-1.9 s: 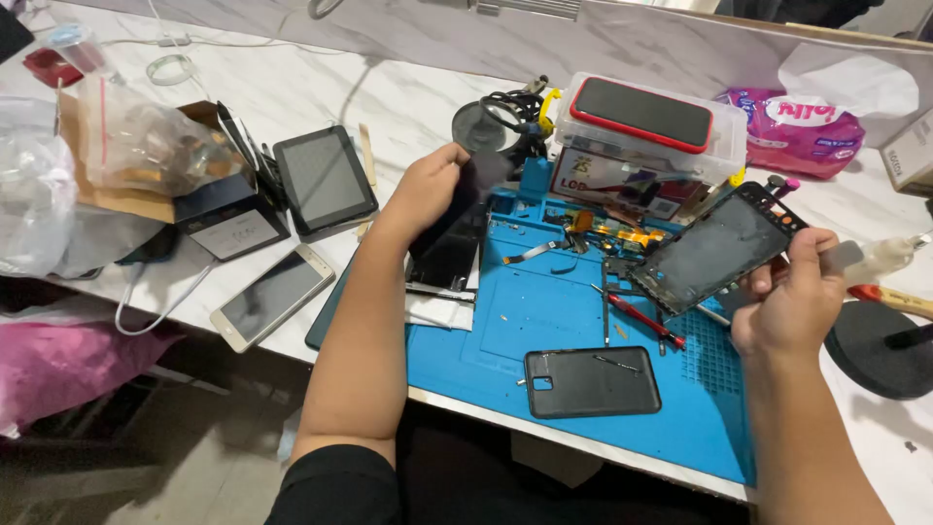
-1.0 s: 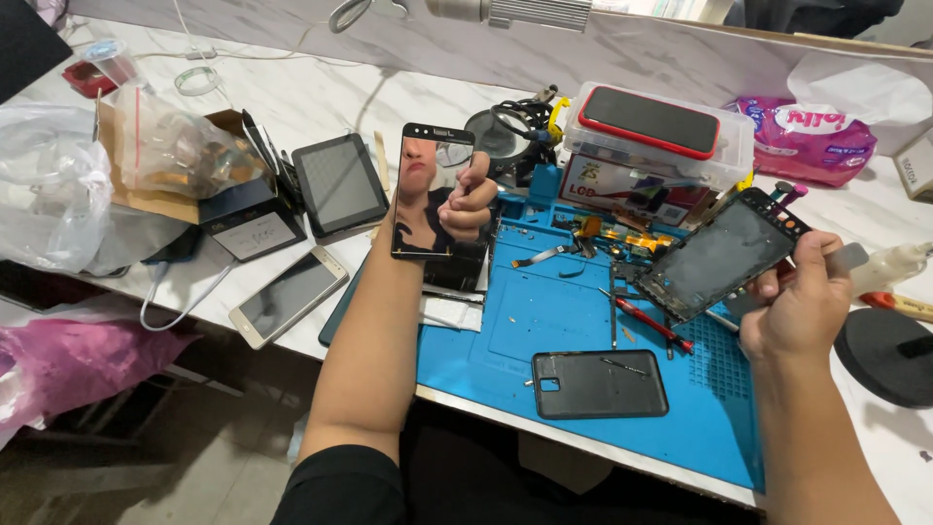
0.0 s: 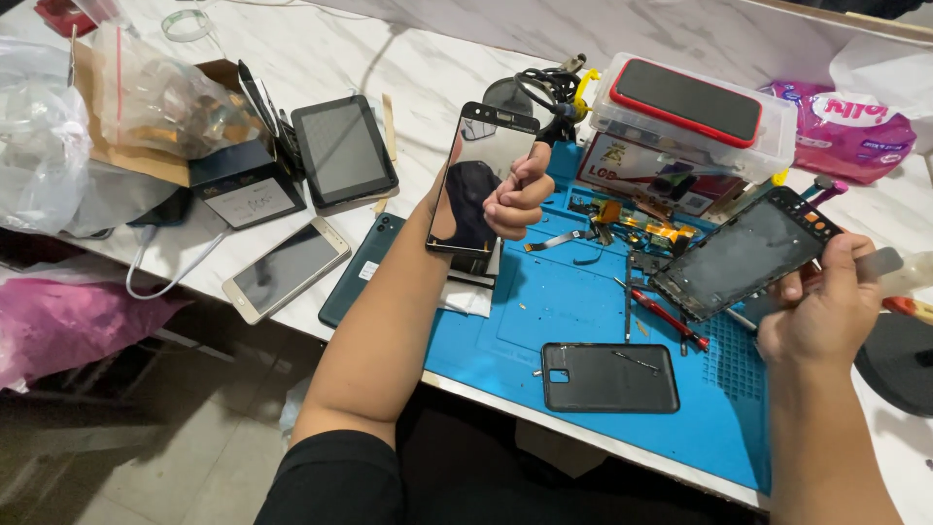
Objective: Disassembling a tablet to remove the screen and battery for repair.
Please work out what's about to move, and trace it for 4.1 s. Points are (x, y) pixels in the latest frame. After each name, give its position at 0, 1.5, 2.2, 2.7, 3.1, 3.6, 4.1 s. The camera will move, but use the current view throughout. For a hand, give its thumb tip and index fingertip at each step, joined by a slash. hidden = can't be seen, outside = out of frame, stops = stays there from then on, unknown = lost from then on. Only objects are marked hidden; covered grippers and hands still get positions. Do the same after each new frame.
black glass phone screen panel: (481, 179) (426, 130) (519, 151) (549, 172) (548, 174) (475, 220) (467, 214)
worn phone display in black frame: (744, 252) (741, 260) (742, 256) (733, 255) (724, 261) outside outside
flat metal pry tool with red label: (857, 271) (844, 279) (845, 272) (842, 264) (846, 267) outside outside
left hand: (460, 132)/(514, 176) (351, 122)/(442, 85) (464, 137)/(551, 133) (491, 149)/(595, 164) (516, 164)/(578, 147) (504, 236)/(483, 177) (485, 236)/(480, 169)
right hand: (840, 236)/(840, 262) (834, 239)/(829, 267) (835, 235)/(831, 259) (824, 233)/(822, 255) (821, 237)/(856, 246) outside outside

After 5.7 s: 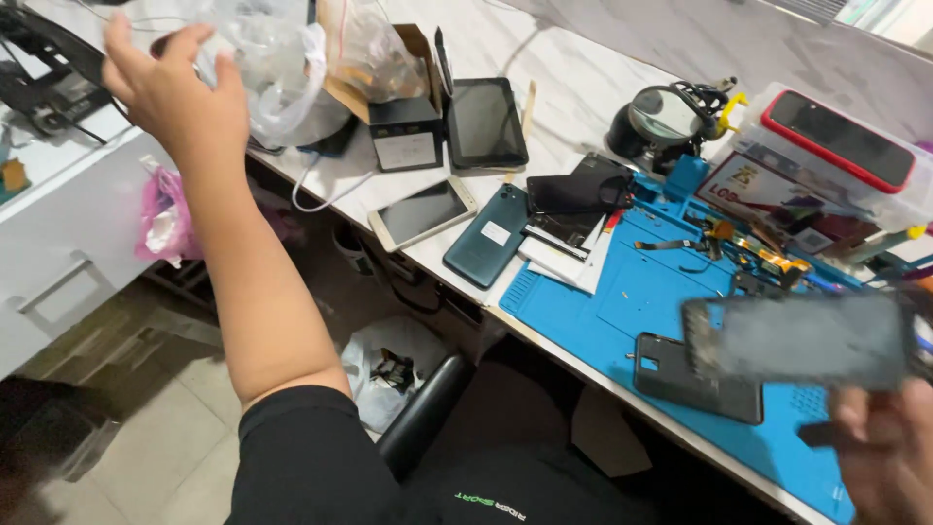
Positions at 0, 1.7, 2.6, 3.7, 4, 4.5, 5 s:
gray phone back cover with black inside: (697, 382) (697, 382) (697, 382) (721, 377) (708, 352) (715, 347) (716, 275)
black plastic phone midframe: (771, 313) (771, 313) (783, 288) (731, 319) (717, 328) (720, 324) hidden
left hand: (221, 61)/(214, 39) (385, 17)/outside (764, 272)/(754, 279) (692, 396)/(723, 366) (683, 372)/(719, 336) (694, 363)/(707, 335) (700, 247)/(715, 287)
right hand: (872, 353)/(887, 333) (854, 350)/(809, 295) (808, 364)/(815, 354) (824, 362)/(825, 342) (745, 367)/(751, 357) (819, 331)/(818, 330) (842, 326)/(839, 306)

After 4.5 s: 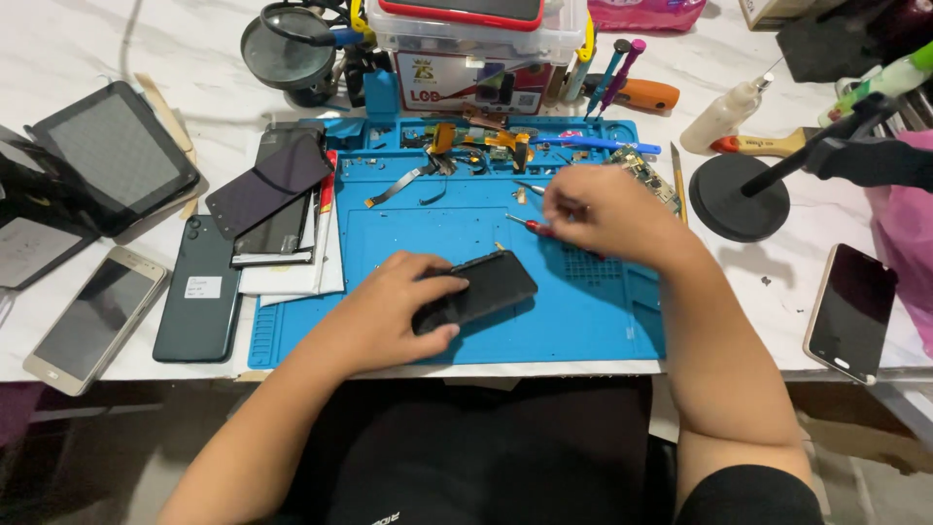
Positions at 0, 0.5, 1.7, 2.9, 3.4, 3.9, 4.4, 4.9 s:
gray phone back cover with black inside: (474, 293) (423, 232) (496, 134) (470, 168) (470, 170) (464, 183) (473, 259) (476, 258)
flat metal pry tool with red label: hidden hidden hidden (566, 194) (556, 202) (553, 209) (551, 216) (524, 202)
black plastic phone midframe: (469, 265) hidden hidden hidden hidden hidden (427, 299) hidden
small white label sticker: hidden (434, 234) (504, 155) (481, 187) (479, 192) (475, 199) (475, 266) (474, 259)
left hand: (454, 330)/(461, 286) (380, 220)/(428, 246) (455, 169)/(461, 150) (434, 179)/(431, 156) (435, 175)/(435, 151) (451, 184)/(449, 160) (483, 258)/(465, 235) (456, 238)/(463, 214)
right hand: (552, 219)/(552, 218) (577, 195)/(569, 174) (541, 183)/(561, 169) (518, 210)/(533, 216) (508, 220)/(516, 227) (515, 205)/(520, 178) (593, 143)/(536, 190) (508, 215)/(510, 202)

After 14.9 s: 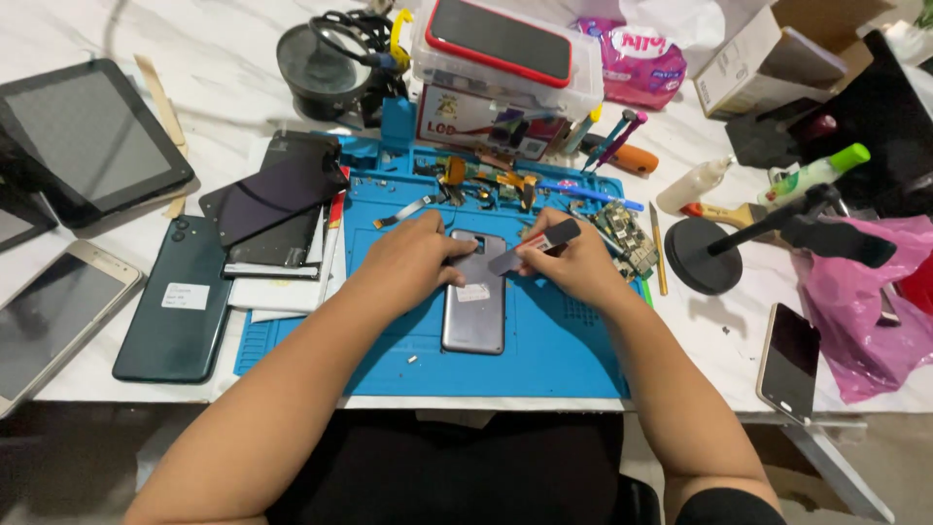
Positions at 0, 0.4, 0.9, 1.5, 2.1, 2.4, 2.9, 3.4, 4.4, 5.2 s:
gray phone back cover with black inside: (475, 292) (474, 291) (474, 293) (474, 292) (474, 291) (474, 291) (479, 294) (488, 247) outside hidden
flat metal pry tool with red label: (535, 245) (528, 257) (537, 237) (533, 248) (532, 250) (532, 250) (538, 246) (602, 211) (586, 211) (588, 209)
left hand: (461, 281)/(468, 252) (461, 280)/(467, 252) (485, 286)/(478, 285) (492, 274)/(489, 271) (462, 223)/(455, 230) (405, 210)/(420, 189) (493, 307)/(482, 216) (488, 247)/(485, 163) outside outside
right hand: (518, 253)/(518, 240) (514, 266)/(516, 255) (522, 246)/(522, 235) (515, 252)/(522, 245) (519, 247)/(526, 242) (516, 248)/(527, 245) (520, 257)/(527, 244) (571, 211)/(580, 202) stops

